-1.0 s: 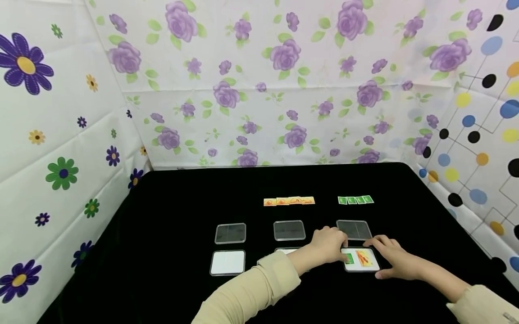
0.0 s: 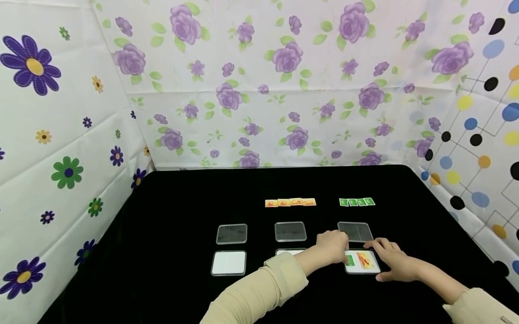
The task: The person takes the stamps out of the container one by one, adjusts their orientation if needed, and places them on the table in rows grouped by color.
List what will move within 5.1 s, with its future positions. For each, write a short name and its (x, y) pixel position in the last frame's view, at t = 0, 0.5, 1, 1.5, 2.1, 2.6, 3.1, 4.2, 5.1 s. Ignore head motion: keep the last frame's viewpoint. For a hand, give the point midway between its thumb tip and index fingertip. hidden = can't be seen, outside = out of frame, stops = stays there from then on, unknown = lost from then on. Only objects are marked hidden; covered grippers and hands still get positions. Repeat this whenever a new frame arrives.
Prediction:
small green stamp: (349, 260) (349, 259) (346, 256) (347, 256) (346, 256) (346, 249) (344, 239) (335, 212) (334, 202)
left hand: (341, 255) (341, 254) (339, 251) (337, 252) (337, 250) (338, 243) (336, 233) (329, 207) (329, 195)

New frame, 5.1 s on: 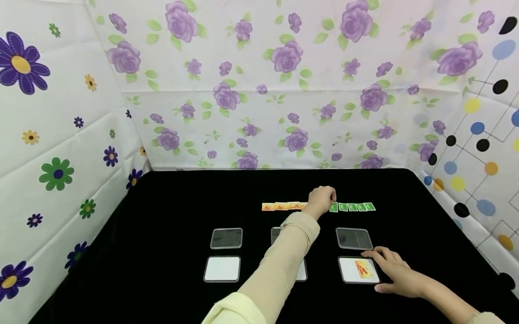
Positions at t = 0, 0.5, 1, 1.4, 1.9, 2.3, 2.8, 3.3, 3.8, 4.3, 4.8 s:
left hand: (327, 199) (327, 200) (330, 197) (331, 200) (331, 205) (339, 209) (344, 222) (346, 240) (348, 257) (355, 264) (356, 266)

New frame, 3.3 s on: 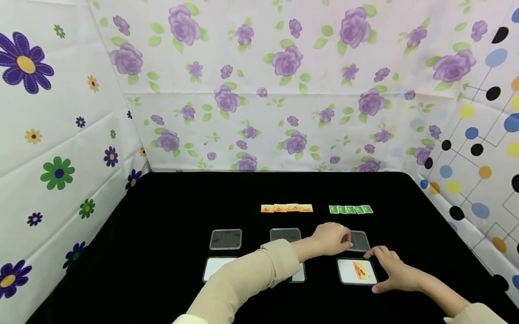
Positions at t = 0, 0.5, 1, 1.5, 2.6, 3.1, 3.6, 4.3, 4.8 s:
orange and yellow stamp: (362, 271) (362, 271) (362, 270) (361, 271) (363, 269) (362, 269) (361, 269) (350, 259) (342, 251)
left hand: (344, 241) (347, 258) (354, 265) (354, 267) (356, 268) (352, 263) (349, 260) (339, 251) (329, 245)

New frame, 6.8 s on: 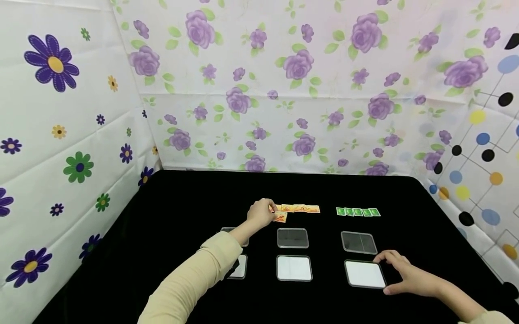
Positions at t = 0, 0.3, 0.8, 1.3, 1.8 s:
orange and yellow stamp: (280, 217) (272, 214) (262, 208) stops
left hand: (273, 213) (266, 210) (257, 205) stops

